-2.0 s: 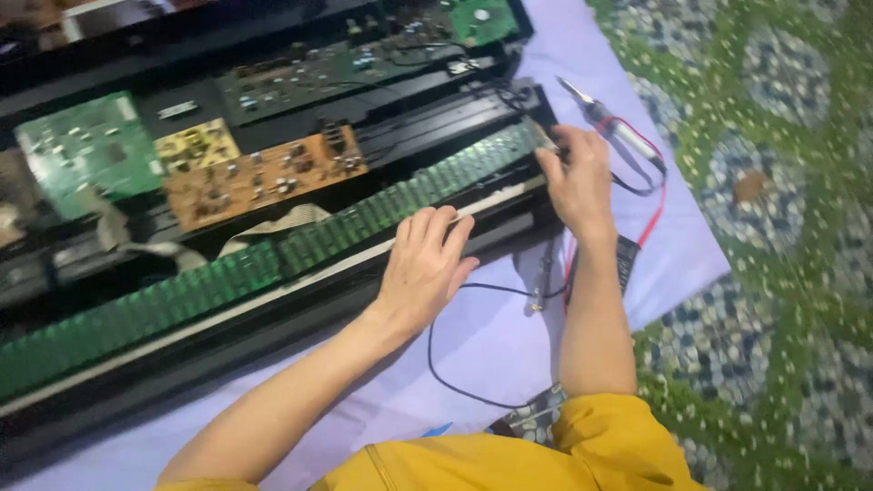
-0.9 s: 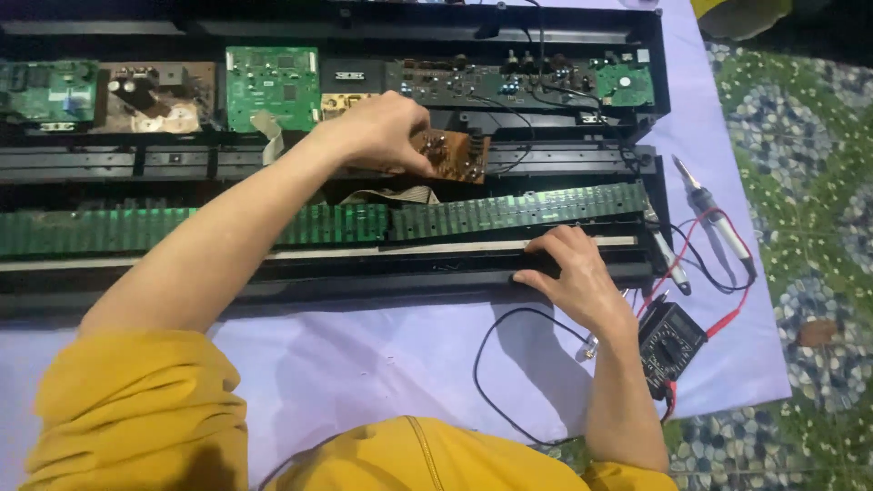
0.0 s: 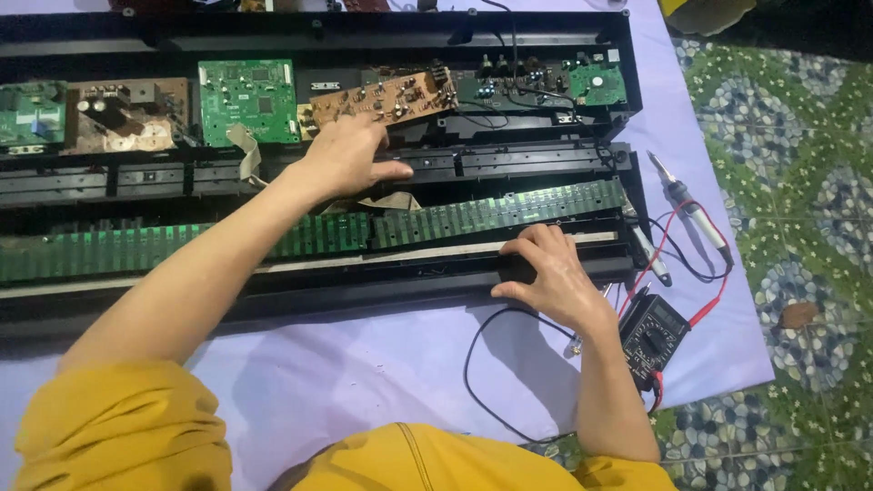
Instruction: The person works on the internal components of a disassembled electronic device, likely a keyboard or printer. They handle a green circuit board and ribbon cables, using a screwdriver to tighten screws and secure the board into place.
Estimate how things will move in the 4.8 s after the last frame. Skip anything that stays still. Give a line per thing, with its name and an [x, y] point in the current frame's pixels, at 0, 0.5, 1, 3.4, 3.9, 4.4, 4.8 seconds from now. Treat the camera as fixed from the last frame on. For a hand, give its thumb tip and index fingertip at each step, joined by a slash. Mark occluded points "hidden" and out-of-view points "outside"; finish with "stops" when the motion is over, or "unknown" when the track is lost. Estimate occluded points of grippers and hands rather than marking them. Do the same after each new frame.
black keybed casing: [327, 245] [338, 244] [356, 229] hidden [327, 197] [344, 197] [361, 199]
left hand: [406, 176]/[379, 150] [410, 184]/[385, 167] [411, 195]/[397, 137] [125, 133]/[77, 81] outside outside outside

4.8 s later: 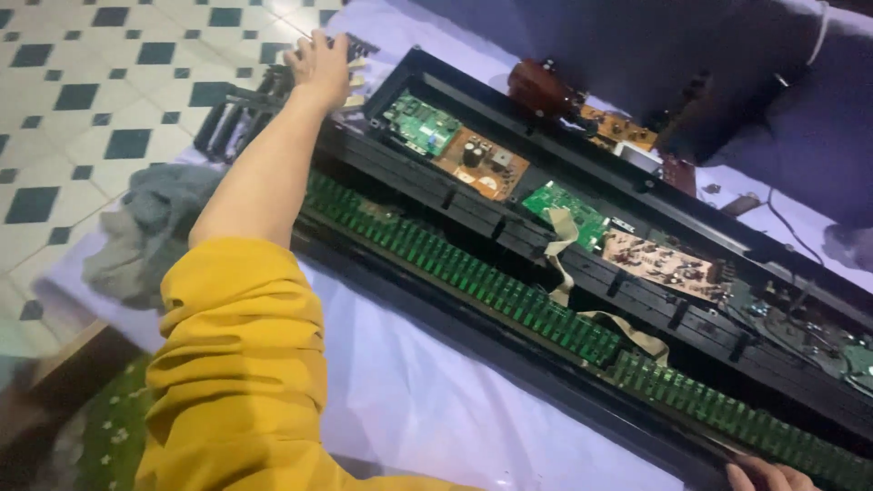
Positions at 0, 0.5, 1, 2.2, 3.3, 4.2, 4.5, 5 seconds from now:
black keybed casing: [559, 307] [549, 316] [559, 311] [616, 351] [593, 435] [596, 428] [609, 426] [637, 419]
square green circuit board: [566, 215] [566, 215] [566, 215] [564, 225] [494, 311] [481, 348] [480, 343] [511, 304]
shorter green key contact board: [743, 423] [743, 423] [743, 423] [728, 450] hidden hidden hidden hidden
longer green key contact board: [450, 270] [450, 270] [450, 270] [476, 307] hidden hidden hidden hidden
left hand: [338, 79]/[342, 44] [481, 124]/[471, 110] [548, 254]/[550, 201] [507, 294]/[529, 224] [469, 386]/[467, 335] [446, 389]/[431, 376] [435, 396]/[417, 381] [471, 369]/[472, 318]
right hand: [729, 464]/[732, 461] [734, 466]/[744, 456] [716, 468]/[742, 455] [701, 479]/outside outside outside outside outside/[733, 483]

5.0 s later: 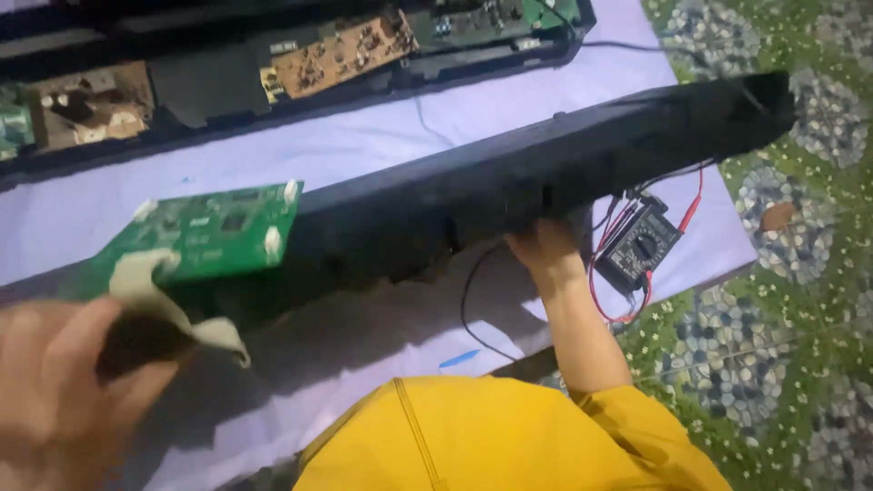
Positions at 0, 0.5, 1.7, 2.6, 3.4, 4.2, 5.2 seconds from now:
black keybed casing: [396, 218] [408, 202] [332, 205] [310, 221] [313, 209] [307, 194] [304, 205]
square green circuit board: [198, 239] [217, 184] [258, 111] [245, 103] stops
shorter green key contact board: hidden [532, 222] [542, 175] [477, 168] [458, 182] stops
longer green key contact board: hidden hidden [254, 227] [163, 244] stops
left hand: [180, 337]/[111, 306] [192, 300]/[149, 214] [252, 177]/[241, 167] [253, 167]/[226, 158] [99, 276]/[27, 262] outside outside
right hand: [505, 212]/[520, 185] [538, 202]/[530, 192] [534, 187]/[513, 195] [531, 170]/[498, 188] [503, 136]/[509, 100] [472, 113]/[476, 75] [453, 126]/[453, 81]

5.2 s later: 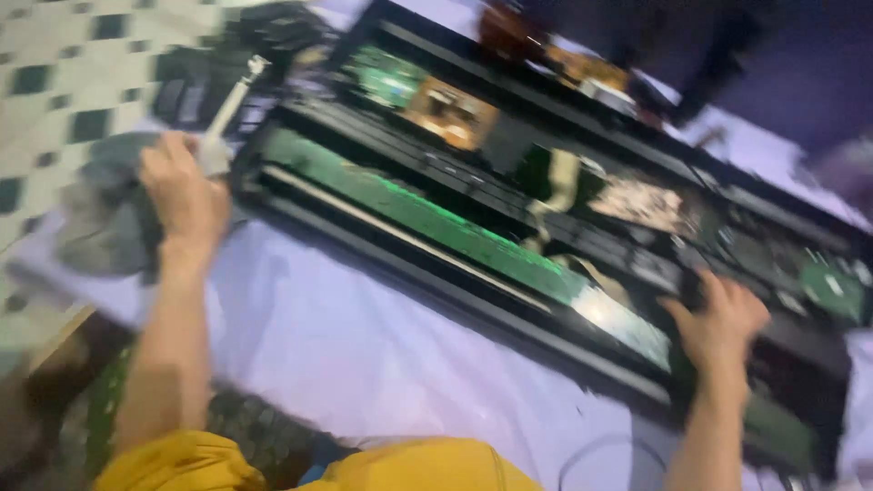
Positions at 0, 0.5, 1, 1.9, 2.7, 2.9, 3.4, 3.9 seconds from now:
black keybed casing: [532, 273] [500, 277] stops
shorter green key contact board: [757, 416] [757, 416] [699, 354] [754, 367] [754, 370] [750, 369] [729, 356] [712, 339]
small metal screws: hidden [594, 391] [594, 391] hidden [573, 399] stops
left hand: [201, 159]/[194, 152] [369, 131]/[363, 75] [543, 263]/[570, 216] [589, 314]/[608, 296] [591, 312]/[606, 296] [596, 306]/[609, 294] [608, 303]/[629, 284] [610, 276]/[619, 277]
right hand: [664, 302]/[697, 273] [689, 305]/[722, 274] [670, 385]/[688, 352] [679, 384]/[693, 378] [591, 406]/[596, 397] [706, 409]/[710, 402] [716, 403]/[744, 368] [707, 387]/[736, 360]

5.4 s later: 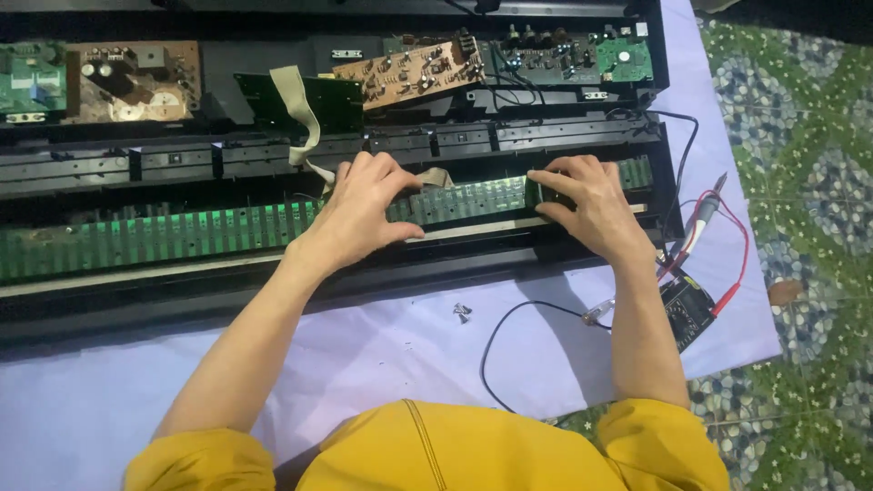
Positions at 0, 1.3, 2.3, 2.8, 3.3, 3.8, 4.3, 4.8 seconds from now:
shorter green key contact board: [505, 195] [516, 194] [533, 194] [534, 192] [532, 191] [530, 192] stops
left hand: [415, 237]/[415, 192] [441, 235]/[447, 186] [495, 219]/[497, 184] [493, 218]/[497, 181] [495, 217]/[498, 181] stops
right hand: [538, 210]/[531, 182] [537, 211]/[544, 173] [576, 201]/[588, 171] [574, 200]/[586, 169] [572, 202]/[588, 169] [631, 182]/[643, 160] [645, 180]/[646, 161] [645, 183]/[651, 163]

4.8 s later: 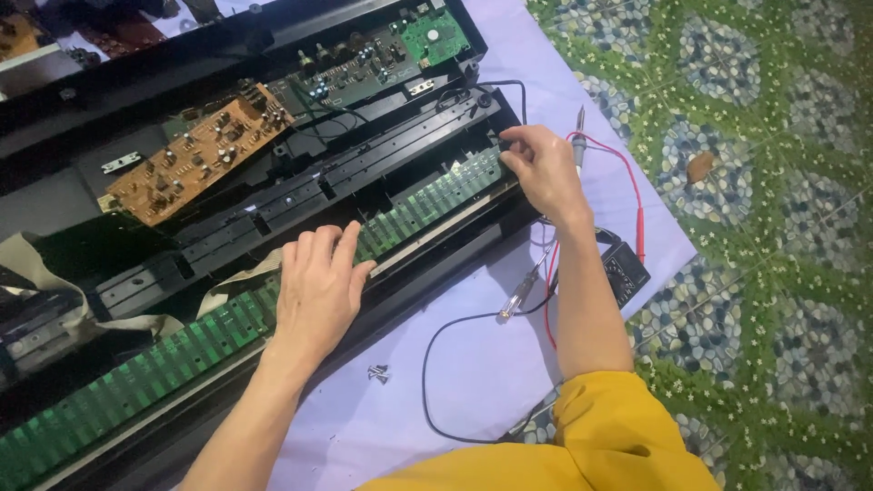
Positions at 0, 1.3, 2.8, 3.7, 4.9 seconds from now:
shorter green key contact board: [393, 224] [375, 240] [361, 251] [388, 233] [405, 218]
left hand: [373, 263]/[355, 228] [281, 248]/[262, 213] [291, 325]/[264, 287] [138, 452]/[35, 434] [389, 248]/[380, 224]
right hand: [506, 156]/[502, 134] [450, 220]/[435, 179] [444, 224]/[429, 187] [451, 217]/[436, 183] [437, 219]/[429, 186]

